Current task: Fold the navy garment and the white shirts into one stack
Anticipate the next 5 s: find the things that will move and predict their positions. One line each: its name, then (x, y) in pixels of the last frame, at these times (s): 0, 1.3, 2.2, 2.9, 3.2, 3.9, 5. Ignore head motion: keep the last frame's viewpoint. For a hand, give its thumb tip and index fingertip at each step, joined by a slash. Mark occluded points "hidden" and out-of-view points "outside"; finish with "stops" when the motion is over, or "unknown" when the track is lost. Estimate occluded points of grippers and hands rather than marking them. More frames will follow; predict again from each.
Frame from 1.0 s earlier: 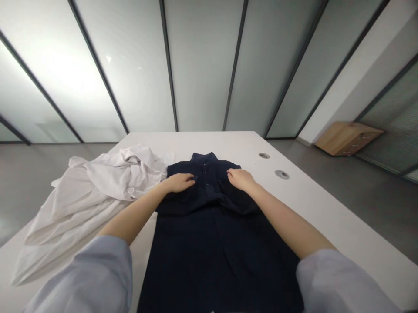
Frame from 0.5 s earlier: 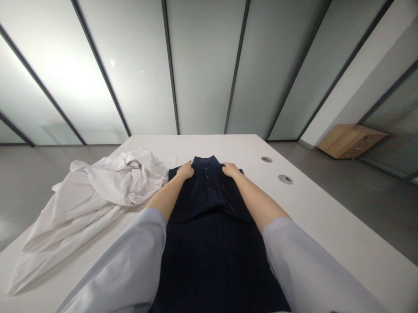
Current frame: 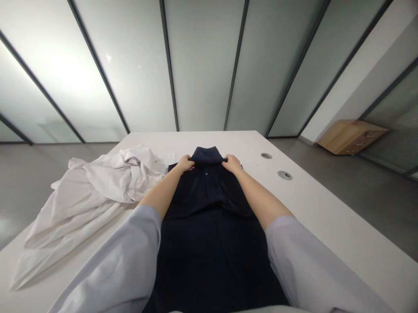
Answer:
navy collared shirt: (212, 224) (212, 220) (211, 216) (211, 203) (211, 196) (212, 191) (212, 189)
left hand: (194, 164)/(193, 161) (208, 178)/(199, 169) (205, 184)/(196, 174) (207, 178)/(198, 169) (205, 175)/(197, 167) (203, 184)/(195, 174) (197, 201)/(196, 195)
right hand: (224, 162)/(223, 160) (214, 173)/(218, 164) (214, 172)/(220, 162) unknown

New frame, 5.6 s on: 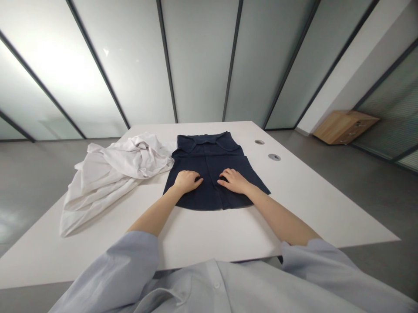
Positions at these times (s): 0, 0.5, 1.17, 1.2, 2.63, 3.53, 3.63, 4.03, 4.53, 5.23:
navy collared shirt: (211, 170) (211, 166) (211, 164) (211, 164) (210, 159) (213, 156) (210, 152) (209, 161) (211, 165) (209, 178)
left hand: (202, 179)/(199, 179) (209, 190)/(202, 173) (206, 183)/(202, 183) (206, 183)/(202, 184) (181, 170)/(186, 164) (182, 136)/(182, 136) (182, 128)/(181, 125) (200, 162)/(195, 155) (203, 171)/(196, 163) (184, 155)/(184, 155)
right hand: (218, 182)/(218, 177) (217, 183)/(217, 170) (216, 183)/(220, 184) (216, 183)/(220, 185) (247, 165)/(242, 160) (249, 139)/(249, 139) unknown

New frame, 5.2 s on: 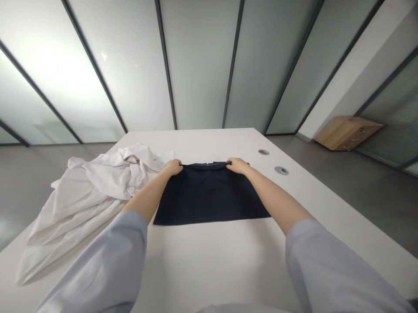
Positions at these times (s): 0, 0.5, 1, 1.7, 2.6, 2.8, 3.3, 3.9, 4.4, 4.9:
navy collared shirt: (209, 193) (208, 189) (211, 189) (210, 189) (218, 187) (217, 187) (214, 187) (215, 191) stops
left hand: (181, 168)/(181, 166) (186, 162)/(183, 157) (195, 173)/(186, 166) (205, 191)/(204, 178) (210, 182)/(202, 179) (197, 172)/(189, 168) (192, 177)/(184, 169) (197, 174)/(188, 163) (190, 174)/(193, 168) (191, 182)/(191, 171)
right hand: (229, 166)/(227, 163) (227, 159)/(228, 157) (231, 170)/(236, 165) (228, 168)/(231, 159) (227, 172)/(225, 167) (236, 172)/(238, 167) (233, 176)/(237, 173) (234, 172)/(237, 163) (236, 174)/(231, 171) (235, 180)/(230, 170)

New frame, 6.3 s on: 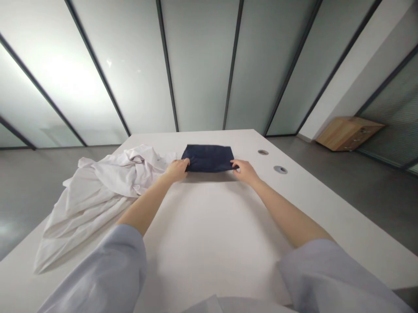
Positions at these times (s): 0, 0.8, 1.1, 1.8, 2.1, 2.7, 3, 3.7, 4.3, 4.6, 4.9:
navy collared shirt: (209, 159) (208, 170) (209, 172) (208, 175) (207, 175) (207, 176) (208, 176) (205, 177) (205, 175) (217, 169) (259, 161)
left hand: (186, 171)/(190, 164) (187, 178)/(185, 171) (185, 184)/(189, 178) (182, 173)/(185, 171) (179, 173)/(176, 166) (176, 173)/(182, 170) (177, 173)/(181, 171) (195, 183)/(191, 171) (183, 175)/(183, 167) (184, 177)/(187, 174) (183, 178)/(186, 176)
right hand: (235, 170)/(232, 168) (232, 178)/(229, 178) (234, 183)/(228, 179) (234, 172)/(236, 178) (233, 169)/(234, 174) (233, 172)/(231, 172) (235, 172)/(232, 170) (222, 182)/(223, 175) (209, 188)/(206, 176) (220, 180)/(219, 170) (255, 169)/(259, 163)

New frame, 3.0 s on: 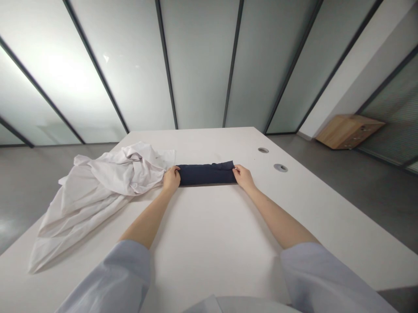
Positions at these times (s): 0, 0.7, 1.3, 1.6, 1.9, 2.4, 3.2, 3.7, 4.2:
navy collared shirt: (206, 174) (203, 175) (204, 173) (216, 167) (259, 159) (281, 162) stops
left hand: (176, 171)/(180, 169) (193, 181)/(190, 169) (182, 173)/(182, 165) (183, 175)/(186, 172) (182, 176)/(185, 174) (183, 177)/(185, 175) (187, 183)/(188, 179) (186, 184)/(187, 180) (170, 165)/(168, 159)
right hand: (234, 170)/(231, 168) (222, 180)/(222, 173) (207, 186)/(205, 174) (219, 178)/(218, 168) (254, 167)/(259, 161) (271, 165)/(280, 162) (217, 180)/(216, 174) stops

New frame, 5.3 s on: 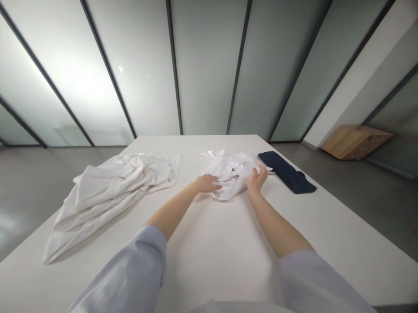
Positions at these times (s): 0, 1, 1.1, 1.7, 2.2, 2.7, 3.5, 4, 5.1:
white shirt: (231, 175) (219, 180) (218, 181) (221, 184) (220, 181) (217, 180) (218, 181) (218, 180) (223, 176)
left hand: (220, 186)/(218, 177) (207, 189)/(207, 185) (206, 190)/(210, 187) (214, 190)/(211, 177) (204, 186)/(206, 175) (190, 171)/(192, 176) (205, 186)/(208, 180) (183, 171)/(187, 172) (196, 175)/(194, 175)
right hand: (253, 170)/(256, 163) (228, 180)/(225, 174) (230, 182)/(229, 175) (230, 179)/(229, 173) (244, 168)/(242, 165) (237, 172)/(241, 169) (223, 185)/(221, 177) (261, 169)/(260, 172) (247, 166)/(245, 170)

